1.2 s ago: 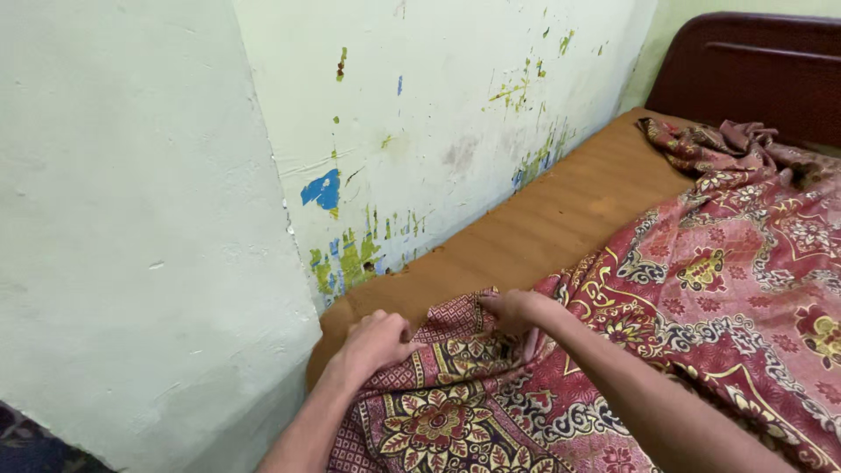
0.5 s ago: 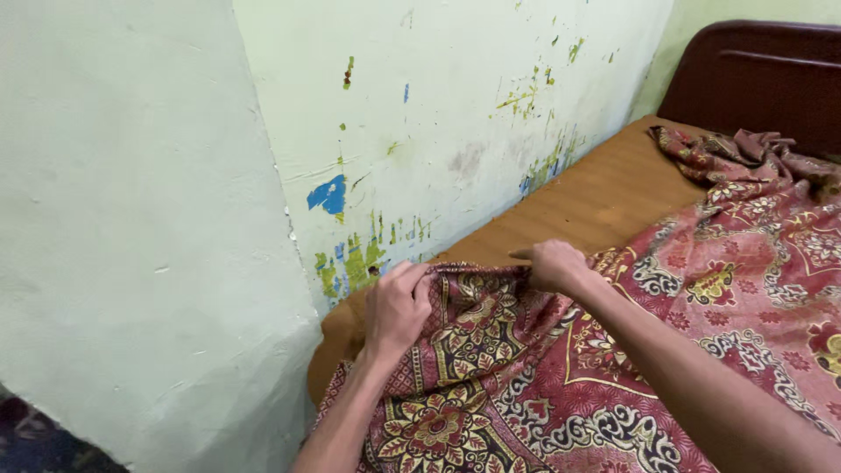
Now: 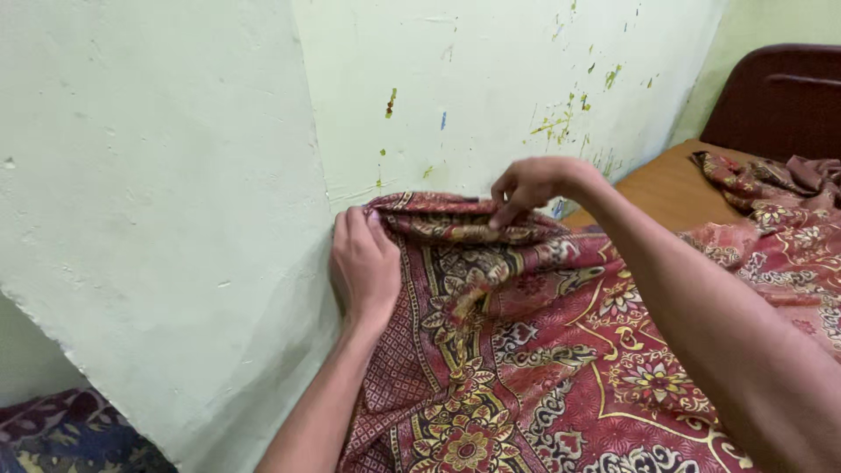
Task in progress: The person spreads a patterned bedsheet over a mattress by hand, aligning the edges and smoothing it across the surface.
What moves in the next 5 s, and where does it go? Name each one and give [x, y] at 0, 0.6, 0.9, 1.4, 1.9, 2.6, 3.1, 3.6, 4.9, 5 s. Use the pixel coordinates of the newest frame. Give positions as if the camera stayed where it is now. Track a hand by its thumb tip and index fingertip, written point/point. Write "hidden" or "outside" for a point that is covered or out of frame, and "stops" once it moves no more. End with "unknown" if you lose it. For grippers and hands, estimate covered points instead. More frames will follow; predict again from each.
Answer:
red patterned bedsheet: [618, 335] [617, 330] [593, 341] [596, 313] [579, 328] [720, 444] outside outside outside outside
left hand: [370, 215]/[369, 214] [417, 231]/[410, 213] [390, 254]/[394, 249] [358, 281]/[365, 241] [405, 388]/[402, 354] [370, 396]/[400, 339] outside outside outside unknown
right hand: [497, 230]/[508, 219] [498, 263]/[489, 256] [464, 190]/[457, 188] [441, 266]/[423, 241] [418, 369]/[455, 378] outside outside outside unknown

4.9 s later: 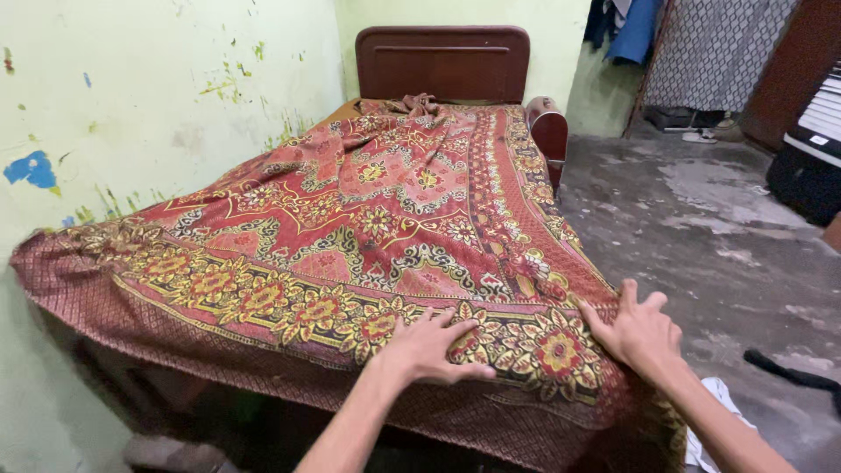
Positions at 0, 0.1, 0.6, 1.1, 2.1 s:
red patterned bedsheet: [374, 250] [373, 250] [366, 264] [366, 264] [422, 146]
left hand: [488, 380]/[473, 321] [504, 364]/[477, 305] [471, 368]/[465, 346] [506, 192]/[489, 224] [364, 342]/[345, 354]
right hand: [584, 307]/[631, 286] [584, 326]/[629, 313] [553, 327]/[578, 321] [626, 159]/[637, 175] [437, 207]/[446, 218]

